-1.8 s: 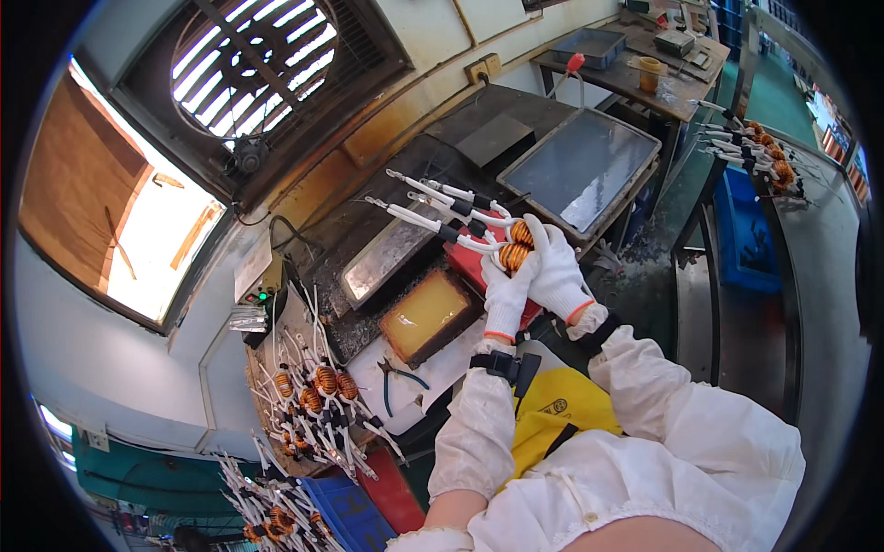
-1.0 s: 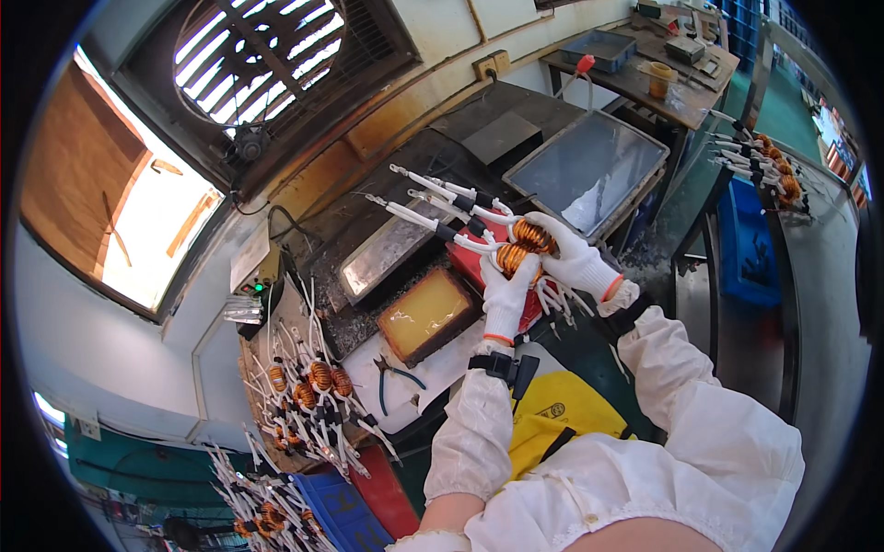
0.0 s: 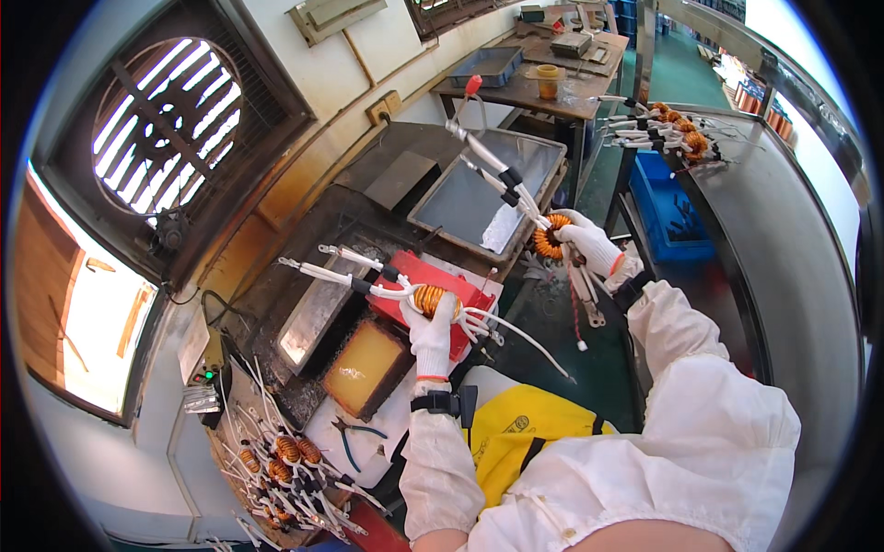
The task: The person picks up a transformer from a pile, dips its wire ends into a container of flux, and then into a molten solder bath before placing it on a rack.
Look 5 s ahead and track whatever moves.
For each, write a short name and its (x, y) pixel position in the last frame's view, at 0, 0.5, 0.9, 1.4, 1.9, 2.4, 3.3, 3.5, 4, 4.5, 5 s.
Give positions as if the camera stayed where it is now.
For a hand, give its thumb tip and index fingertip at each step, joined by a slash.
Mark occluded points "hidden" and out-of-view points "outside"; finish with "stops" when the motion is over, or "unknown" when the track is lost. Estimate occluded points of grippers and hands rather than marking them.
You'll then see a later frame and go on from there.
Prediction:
copper coil transformer with white leads: (552, 235) (576, 227) (570, 230) (571, 187) (712, 174) (740, 212) (703, 162) stops
copper coil transformer with white leads: (431, 299) (434, 301) (434, 304) (421, 310) (430, 305) (421, 311) (416, 319) (416, 324) (417, 321) (428, 313) (437, 305)
left hand: (447, 294)/(412, 288) (453, 296)/(414, 289) (453, 298)/(410, 292) (434, 304)/(399, 294) (442, 298)/(405, 286) (427, 304)/(399, 291) (421, 315)/(397, 298) (418, 317)/(388, 302) (422, 320)/(396, 299) (443, 314)/(401, 291) (455, 303)/(417, 295)
right hand: (561, 234)/(549, 219) (580, 236)/(579, 212) (574, 236)/(571, 217) (577, 194)/(564, 173) (710, 177)/(713, 159) (741, 215)/(744, 196) (696, 177)/(709, 154) (694, 174)/(707, 145) (729, 176)/(721, 189) (697, 202)/(703, 190) (608, 232)/(601, 214)

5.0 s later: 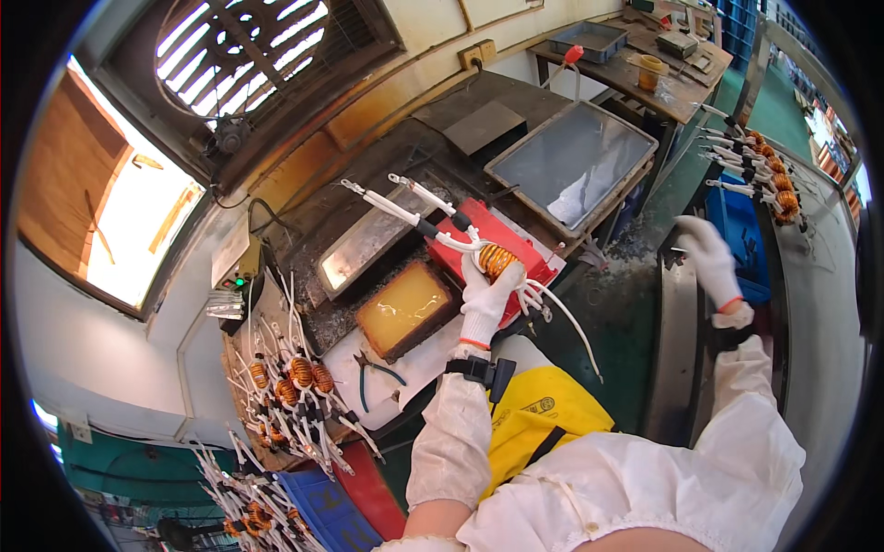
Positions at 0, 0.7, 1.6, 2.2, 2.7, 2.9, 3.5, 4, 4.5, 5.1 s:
copper coil transformer with white leads: (497, 262) (527, 249) (632, 232) (666, 271) (671, 263) (668, 242) (649, 228) (704, 172) (818, 244) (807, 267)
left hand: (516, 265)/(479, 247) (498, 254)/(477, 246) (508, 254)/(485, 248) stops
right hand: (684, 242)/(682, 221) (546, 248)/(533, 219) (640, 236)/(634, 215) (673, 276)/(650, 244) (676, 267)/(668, 243) (671, 246)/(667, 220) (647, 231)/(645, 213) (688, 173)/(677, 149) (807, 240)/(811, 224) (802, 274)/(814, 258)

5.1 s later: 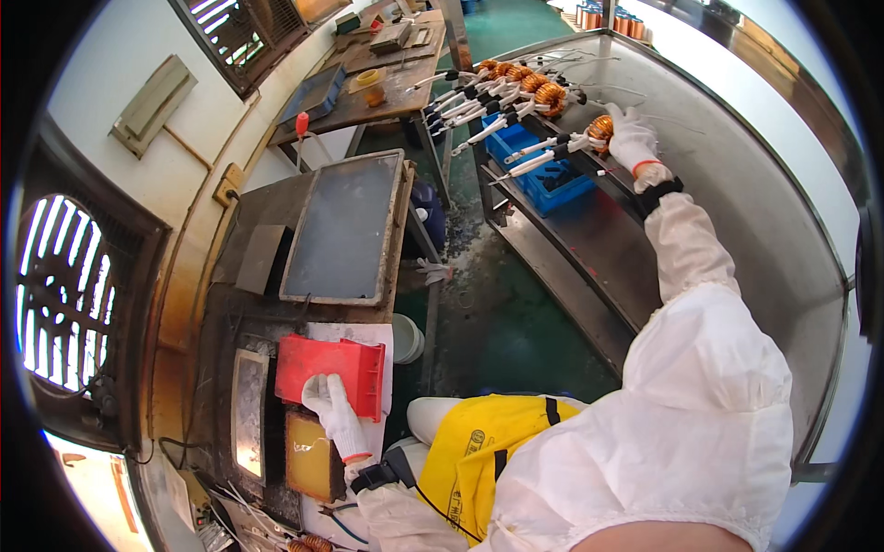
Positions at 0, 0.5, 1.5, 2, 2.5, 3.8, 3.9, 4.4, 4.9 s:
copper coil transformer with white leads: (602, 134) (572, 110) (564, 106) stops
left hand: (331, 378)/(313, 376) (323, 382)/(314, 379) (323, 384)/(313, 383) (327, 387)/(314, 385) (356, 357)/(339, 350) outside outside outside outside
right hand: (612, 133)/(613, 110) (559, 120)/(583, 96) (605, 122)/(609, 111) (598, 71)/(598, 61) (588, 162)/(586, 141) (537, 306)/(537, 304) (545, 301)/(547, 299) (549, 302)/(548, 294) (539, 307)/(540, 302)

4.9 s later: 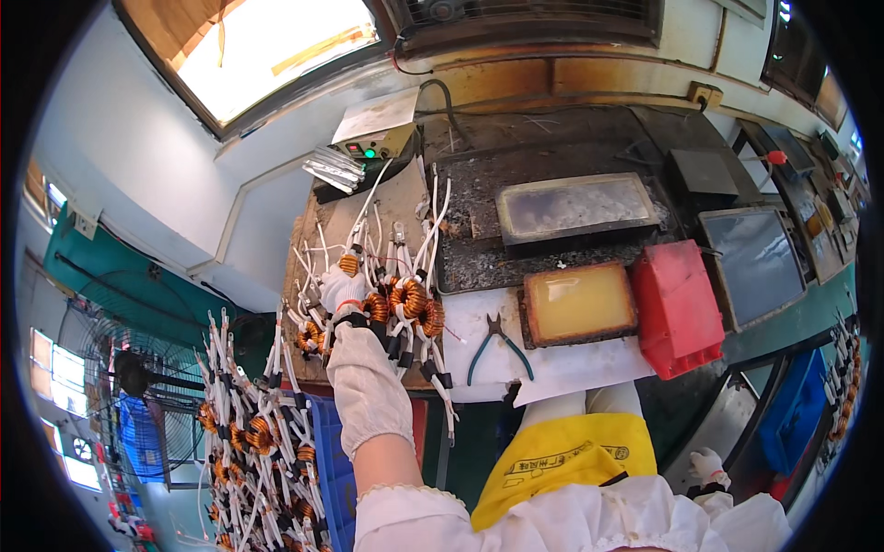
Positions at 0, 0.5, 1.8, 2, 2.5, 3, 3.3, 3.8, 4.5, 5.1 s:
copper coil transformer with white leads: (348, 266) (319, 255) (701, 301) (713, 309) (699, 302) (696, 302) (692, 302) (697, 303) (699, 303) (703, 307)
left hand: (358, 275)/(338, 273) (333, 260)/(317, 257) (698, 317)/(685, 284) (698, 314)/(701, 272) (613, 367)/(630, 339) (630, 393)/(632, 368) (572, 355)/(544, 338) (567, 343)/(561, 339) (451, 341)/(437, 329) (421, 297)/(391, 293)
right hand: (693, 453)/(693, 452) (684, 457)/(683, 456) (728, 398)/(725, 387) (729, 320)/(733, 304) (679, 294)/(690, 295) (680, 289)/(692, 291) (681, 289)/(689, 290) (683, 291)/(693, 290) (684, 292)/(696, 292) (690, 298)/(701, 298)

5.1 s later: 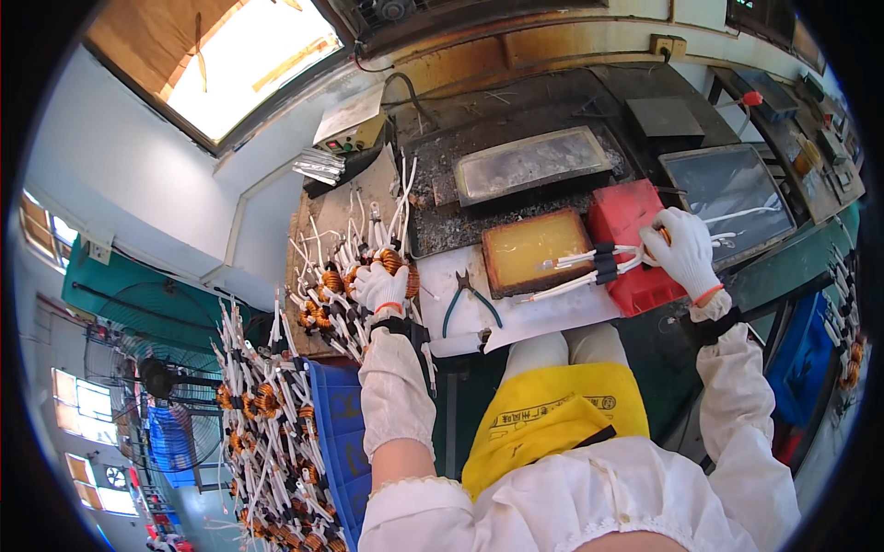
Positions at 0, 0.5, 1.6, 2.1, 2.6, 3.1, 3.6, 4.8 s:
copper coil transformer with white leads: (660, 240) (656, 239) (687, 240) (653, 242) (659, 240) (651, 240) stops
copper coil transformer with white leads: (387, 262) (377, 259) (610, 214) (654, 214) (662, 216) (648, 218) stops
left hand: (402, 266)/(376, 266) (385, 258)/(369, 257) (583, 222)/(577, 196) (648, 217)/(637, 210) (643, 267)/(624, 193) (624, 249)/(625, 199) (594, 290)/(601, 253) (599, 236)/(590, 206)
right hand: (646, 233)/(660, 233) (643, 233)/(657, 231) (644, 250)/(637, 205) (654, 260)/(663, 223) (674, 257)/(687, 217) (654, 242)/(645, 195) stops

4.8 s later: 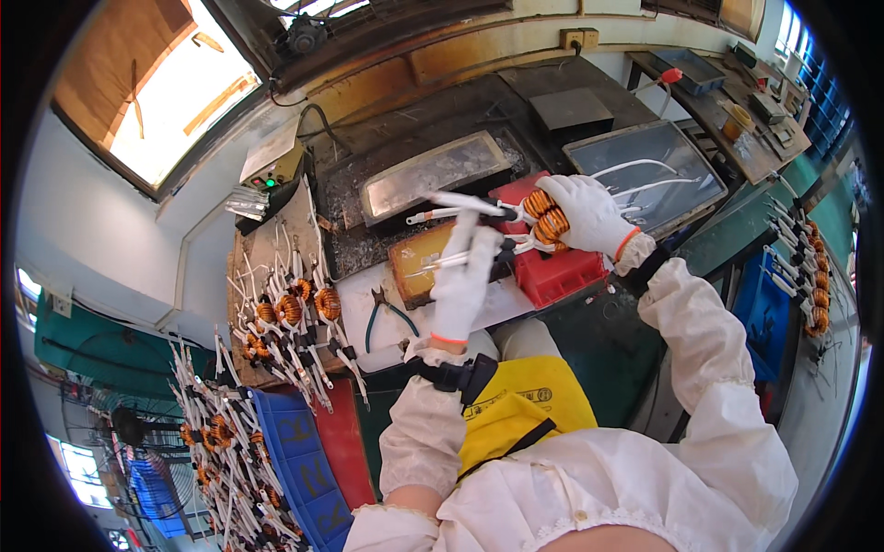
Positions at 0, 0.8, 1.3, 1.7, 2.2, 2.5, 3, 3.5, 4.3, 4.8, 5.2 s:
left hand: (488, 235)/(480, 208) (426, 240)/(461, 229) (541, 274)/(537, 243) (510, 223)/(500, 206) (513, 230)/(509, 217) (513, 237)/(511, 222) (512, 240)/(508, 223) (513, 241)/(510, 224) (512, 241)/(509, 224) (513, 238)/(511, 222) (513, 231)/(510, 222)

